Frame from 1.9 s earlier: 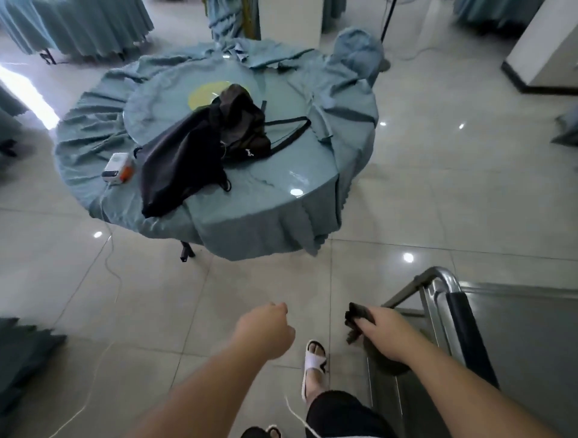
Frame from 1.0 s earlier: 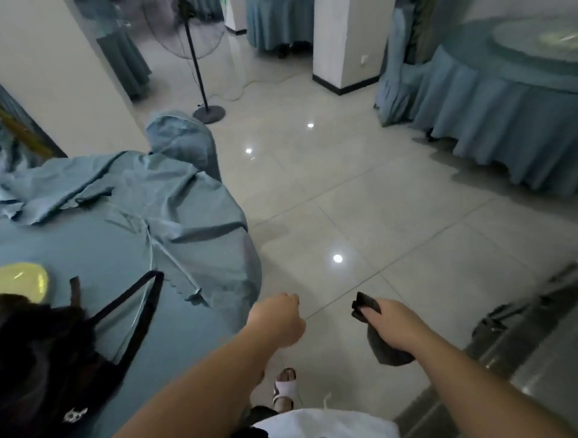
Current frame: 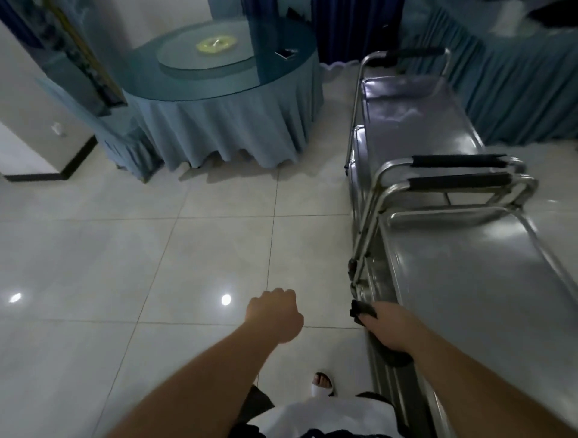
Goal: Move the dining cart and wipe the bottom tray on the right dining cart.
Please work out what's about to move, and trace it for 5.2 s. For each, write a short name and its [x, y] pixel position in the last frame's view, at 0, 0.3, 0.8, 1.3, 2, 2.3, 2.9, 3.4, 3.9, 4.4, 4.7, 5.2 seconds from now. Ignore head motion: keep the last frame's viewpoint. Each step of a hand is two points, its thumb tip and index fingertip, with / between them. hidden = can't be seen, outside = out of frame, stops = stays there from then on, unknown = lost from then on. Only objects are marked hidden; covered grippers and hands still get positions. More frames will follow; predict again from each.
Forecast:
dark gray cleaning cloth: [376, 332] [389, 313] [367, 290] [328, 318] [311, 279] [324, 273] [390, 264] [396, 302] [393, 273] [428, 339] [439, 332] [398, 273]
left hand: [293, 311]/[290, 300] [328, 267]/[326, 261] [345, 228]/[349, 227] [320, 250]/[324, 248] [314, 237]/[318, 239] [336, 243]/[340, 244] [380, 244]/[378, 246] [378, 243]/[374, 247] stops
right hand: [360, 313]/[368, 327] [381, 292]/[386, 309] [376, 272]/[371, 285] [343, 304]/[336, 312] [323, 269]/[317, 276] [334, 264]/[329, 271] [385, 263]/[390, 270] [388, 291]/[402, 295] [383, 265]/[398, 263] [423, 325]/[440, 335] [434, 314]/[451, 326] [385, 266]/[398, 262]

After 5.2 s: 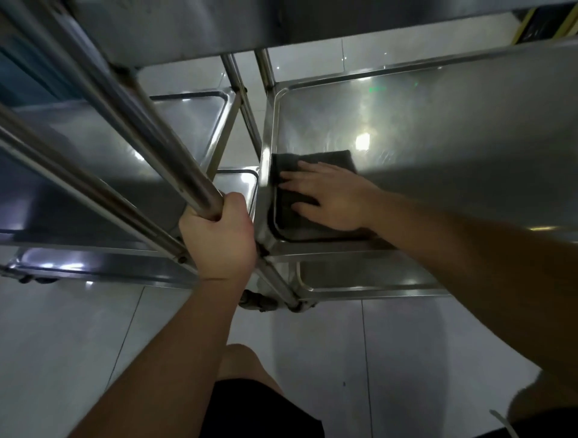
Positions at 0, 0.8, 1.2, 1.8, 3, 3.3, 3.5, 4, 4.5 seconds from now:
dark gray cleaning cloth: [312, 182] [289, 164] [344, 206] [362, 214] outside outside [548, 162] outside [506, 139]
left hand: [231, 199]/[233, 224] [237, 198]/[231, 219] [235, 197]/[237, 223] [254, 201]/[240, 216] [466, 207]/[433, 180] [470, 208]/[433, 182] [472, 210]/[432, 182] [476, 209]/[432, 178] [472, 212]/[434, 181]
right hand: [292, 206]/[280, 183] [253, 185]/[249, 170] [318, 229]/[308, 205] [337, 235]/[329, 207] outside outside [523, 190]/[488, 165] outside [484, 159]/[459, 141]

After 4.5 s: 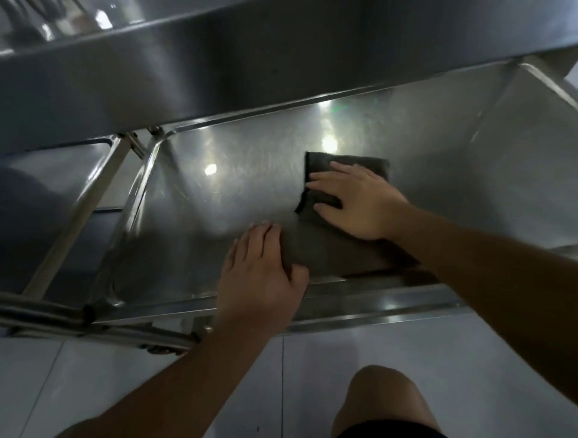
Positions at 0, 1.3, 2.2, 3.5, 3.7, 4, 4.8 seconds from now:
dark gray cleaning cloth: [341, 182] [366, 190] [532, 221] [336, 370] [318, 343] [313, 336] [243, 294]
left hand: [296, 263]/[275, 228] [294, 262]/[273, 229] [290, 265]/[270, 232] [288, 253]/[268, 223] [288, 253]/[271, 223] [284, 285]/[269, 241] [195, 369]/[193, 359]
right hand: [315, 204]/[309, 183] [336, 209]/[335, 183] [471, 213]/[499, 202] [328, 330]/[338, 363] [301, 310]/[317, 337] [276, 303]/[283, 306] [235, 274]/[250, 291]

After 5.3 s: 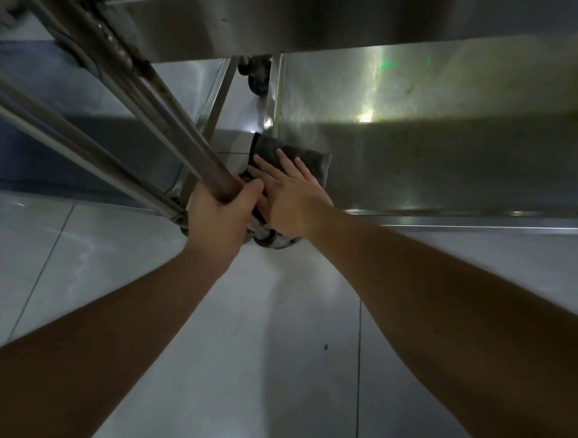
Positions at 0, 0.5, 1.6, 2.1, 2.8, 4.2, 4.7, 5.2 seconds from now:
dark gray cleaning cloth: [287, 164] [374, 173] [474, 132] [324, 113] [406, 165] [549, 175] outside outside
left hand: [257, 184]/[250, 189] [253, 185]/[252, 196] [249, 187]/[244, 196] [247, 189]/[239, 199] [245, 192]/[243, 199] [399, 268]/[396, 242] [482, 182]/[456, 168] [494, 191]/[456, 167]
right hand: [252, 193]/[248, 163] [346, 196]/[345, 162] [446, 138]/[453, 124] [291, 122]/[303, 102] [380, 173]/[380, 148] [519, 191]/[497, 164] outside/[559, 157] outside

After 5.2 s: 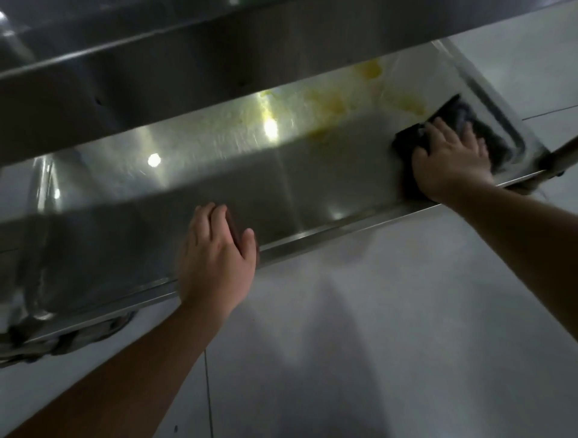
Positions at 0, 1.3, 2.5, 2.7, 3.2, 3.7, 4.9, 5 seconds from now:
dark gray cleaning cloth: [448, 144] [306, 148] [383, 169] [449, 106] [457, 172] [278, 231] [175, 283] [176, 302]
left hand: [246, 229]/[221, 211] [239, 239]/[219, 211] [238, 241]/[218, 215] [238, 241]/[218, 214] [233, 247]/[214, 221] [135, 284]/[122, 254] [86, 355]/[46, 294] [79, 360]/[50, 296]
right hand: [415, 148]/[425, 125] [286, 172]/[278, 145] [364, 193]/[353, 167] [423, 116]/[424, 100] [428, 178]/[445, 159] [255, 273]/[254, 230] [183, 318]/[146, 296] [193, 340]/[166, 321]

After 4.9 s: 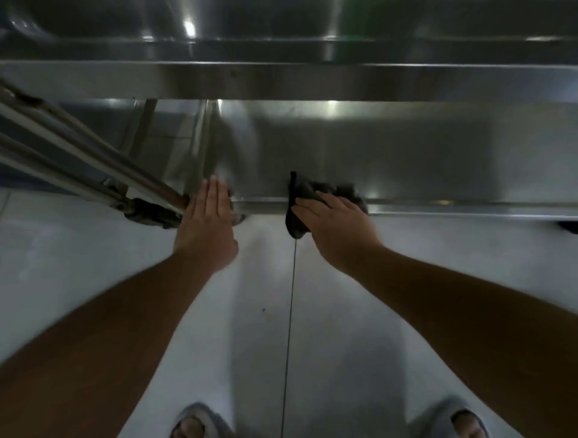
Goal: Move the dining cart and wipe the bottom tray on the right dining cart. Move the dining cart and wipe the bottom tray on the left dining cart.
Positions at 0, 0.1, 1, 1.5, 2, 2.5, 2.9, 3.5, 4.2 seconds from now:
dark gray cleaning cloth: [320, 202] [327, 216] hidden hidden hidden hidden hidden hidden hidden
right hand: [318, 230]/[295, 205] [335, 247]/[314, 227] unknown

